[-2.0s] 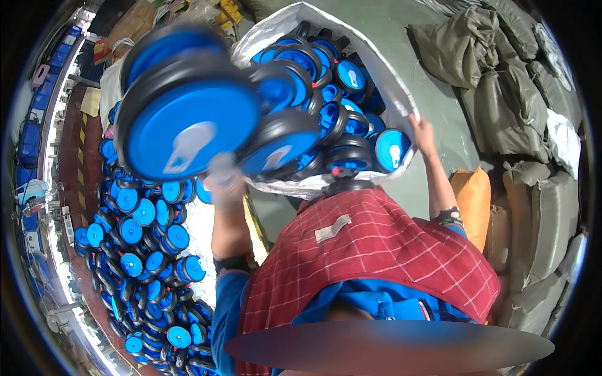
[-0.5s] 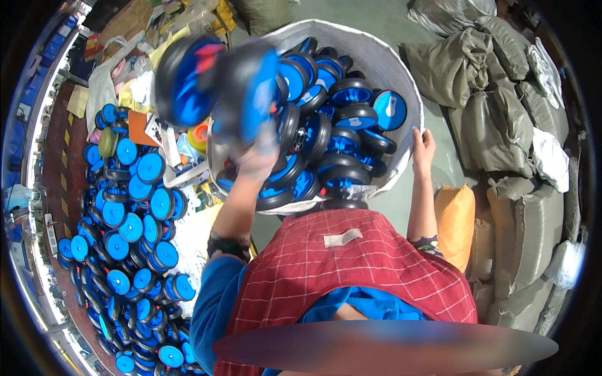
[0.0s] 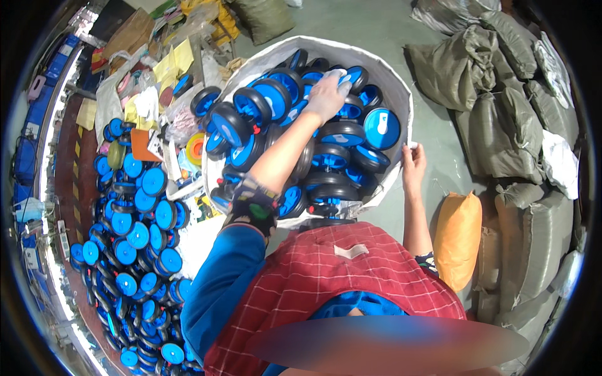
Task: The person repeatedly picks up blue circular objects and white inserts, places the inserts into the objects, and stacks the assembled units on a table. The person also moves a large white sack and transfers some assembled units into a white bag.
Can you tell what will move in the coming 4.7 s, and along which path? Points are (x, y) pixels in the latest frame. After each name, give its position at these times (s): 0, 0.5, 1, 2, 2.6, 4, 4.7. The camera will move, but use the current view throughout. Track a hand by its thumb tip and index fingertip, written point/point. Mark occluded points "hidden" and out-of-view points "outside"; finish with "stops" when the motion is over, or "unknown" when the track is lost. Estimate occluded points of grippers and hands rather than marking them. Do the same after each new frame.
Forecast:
open white woven bag: (310, 132) (306, 143) (310, 132) (295, 142) (297, 151) (298, 154) (289, 151)
blue double wheel with black tires: (205, 101) (205, 101) (206, 100) (342, 60) (342, 60) hidden hidden
left hand: (349, 86)/(343, 75) (204, 201)/(198, 198) (218, 113)/(211, 101) (216, 189)/(203, 186) (224, 204)/(226, 195) (291, 241)/(286, 230) (264, 248)/(260, 242)
right hand: (406, 146)/(406, 150) (380, 205)/(380, 203) (373, 204)/(368, 205) (355, 204)/(359, 214) (374, 214)/(371, 219) (380, 201)/(377, 210) (373, 200)/(389, 206)

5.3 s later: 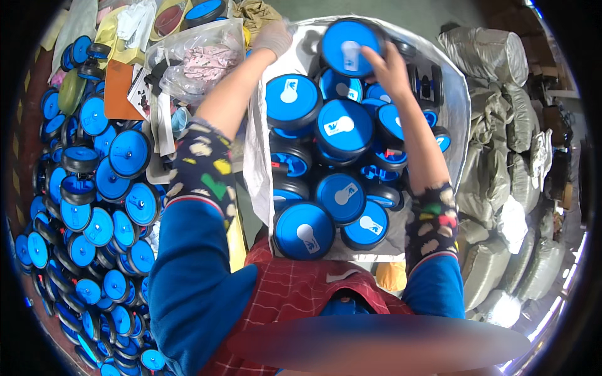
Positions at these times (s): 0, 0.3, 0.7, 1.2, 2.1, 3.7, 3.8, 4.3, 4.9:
open white woven bag: (357, 141) (357, 125) (357, 121) (356, 125) (352, 127) (354, 152) (354, 152) (357, 169) (378, 208)
blue double wheel with black tires: (352, 49) (339, 43) (327, 52) (327, 61) (314, 52) hidden hidden hidden hidden
left hand: (297, 25)/(287, 21) (313, 4)/(300, 4) (298, 3)/outside (310, 14)/(305, 10) (299, 18)/(284, 14) (295, 47)/(272, 19) (280, 101)/(249, 62) (247, 222)/(241, 223) (244, 218)/(242, 208)
right hand: (364, 48)/(378, 45) (357, 63)/(364, 45) (319, 37)/(328, 27) (338, 59)/(324, 53) (323, 67)/(324, 47) (401, 92)/(408, 76) (407, 128)/(414, 109) (294, 228)/(284, 192) (369, 270)/(365, 244)

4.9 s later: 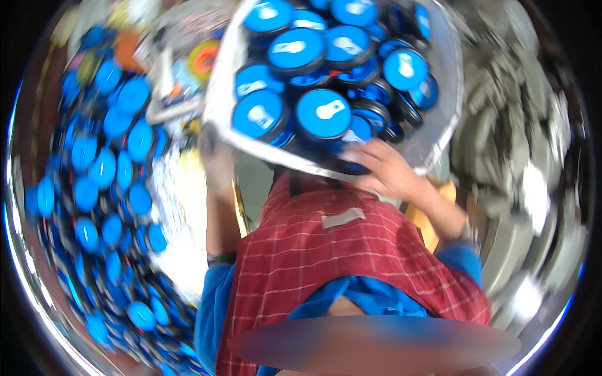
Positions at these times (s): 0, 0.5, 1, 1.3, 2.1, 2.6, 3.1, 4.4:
open white woven bag: (334, 80) (269, 329) stops
large full white sack: hidden (250, 340) (250, 340) (255, 344) (307, 325) (404, 327) hidden hidden
blue double wheel with black tires: hidden hidden hidden hidden hidden hidden (246, 341) (255, 331)
left hand: (225, 133)/(226, 127) (307, 233)/(303, 233) (304, 311)/(301, 310) (304, 333)/(302, 330) (343, 334)/(340, 324) (371, 313)/(372, 306) (269, 333)/(259, 345) (241, 329)/(240, 324)
right hand: (352, 187)/(345, 155) (385, 163)/(388, 161) (265, 295)/(249, 291) (219, 327)/(202, 313) outside (358, 368)/(361, 371) (255, 306)/(251, 306) (239, 273)/(239, 267)

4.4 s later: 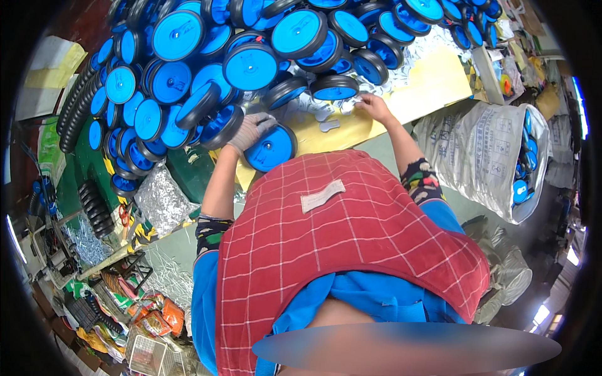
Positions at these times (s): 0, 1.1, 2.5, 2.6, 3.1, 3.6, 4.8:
blue double wheel with black tires: (270, 148) (285, 141) (281, 144) (281, 155) (283, 150) (277, 153) (278, 154)
blue double wheel with black tires: (211, 117) (212, 145) (217, 144) stops
white keyhole-shaped insert: (356, 102) (354, 118) hidden hidden hidden hidden hidden
white keyhole-shaped insert: hidden hidden (327, 126) (329, 124) (315, 131) (270, 153) (273, 153)
left hand: (271, 124)/(271, 121) (258, 121)/(250, 117) (283, 175)/(286, 165) (285, 175)/(287, 164) (260, 147)/(264, 145) (272, 147)/(275, 142) (277, 150)/(270, 146)
right hand: (355, 106)/(358, 104) (354, 129)/(359, 116) (336, 129)/(336, 122) (333, 130)/(334, 120) (325, 129)/(317, 122) (280, 156)/(280, 149) (280, 155)/(279, 120)

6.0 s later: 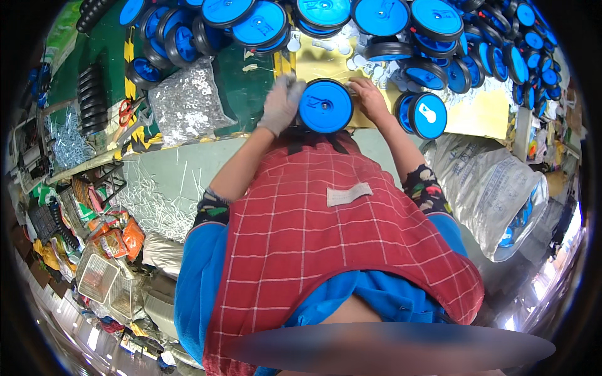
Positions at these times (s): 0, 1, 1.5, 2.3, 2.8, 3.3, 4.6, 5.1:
blue double wheel with black tires: (325, 105) (326, 107) (325, 96) (321, 81) (307, 92) (305, 90) (315, 95) (314, 99)
white keyhole-shaped insert: (350, 87) (319, 104) (320, 94) hidden hidden hidden hidden hidden
white keyhole-shaped insert: hidden hidden hidden hidden (382, 95) (363, 95) (307, 92) (309, 98)
left hand: (298, 86)/(294, 80) (314, 102)/(305, 96) (317, 98)/(308, 95) (313, 103)/(317, 93) (298, 114)/(302, 107) (268, 91)/(270, 81) (302, 91)/(299, 86) (299, 116)/(304, 102)
right hand: (354, 93)/(349, 83) (319, 109)/(322, 77) (319, 100)/(310, 70) (363, 77)/(358, 70) (382, 102)/(382, 95) (367, 92)/(374, 91) (307, 92)/(319, 66) (361, 78)/(360, 71)

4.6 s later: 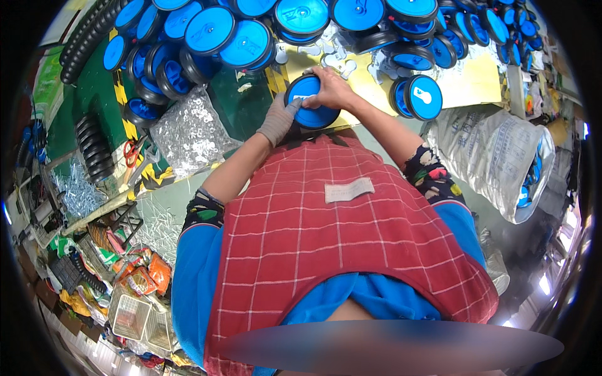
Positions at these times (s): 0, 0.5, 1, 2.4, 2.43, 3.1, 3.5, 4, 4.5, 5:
blue double wheel with black tires: (312, 102) (312, 105) (358, 99) (351, 97) stops
blue double wheel with black tires: (246, 45) (246, 45) (246, 45) (266, 101) (264, 96) (267, 100) (267, 102) (272, 107) (305, 104) (305, 104)
blue double wheel with black tires: (210, 31) (210, 31) (210, 31) (210, 31) (210, 31) (210, 31) (210, 31) (210, 31) (220, 55) (247, 92)
white keyhole-shaped insert: (304, 101) (307, 104) (356, 97) hidden hidden (356, 97) stops
white keyhole-shaped insert: hidden hidden hidden (295, 57) (295, 57) (289, 67) (250, 104) (266, 105) (307, 101) (307, 101)
white keyhole-shaped insert: hidden hidden hidden hidden hidden hidden hidden hidden (320, 55) (272, 76)
left hand: (300, 101)/(295, 96) (301, 124)/(303, 110) (290, 79)/(290, 75) (272, 130)/(269, 113) (270, 132)/(270, 115) (225, 87)/(219, 84) (251, 103)/(258, 94) (262, 101)/(262, 97) (231, 73)/(219, 65) (254, 118)/(246, 102)
right hand: (305, 100)/(310, 73) (353, 75)/(349, 68) (375, 81)/(375, 69) (290, 68)/(301, 61) (292, 67)/(303, 58) (297, 77)/(302, 64) (268, 114)/(262, 102) (278, 78)/(285, 76) (325, 61)/(324, 61) (278, 70)/(276, 63)

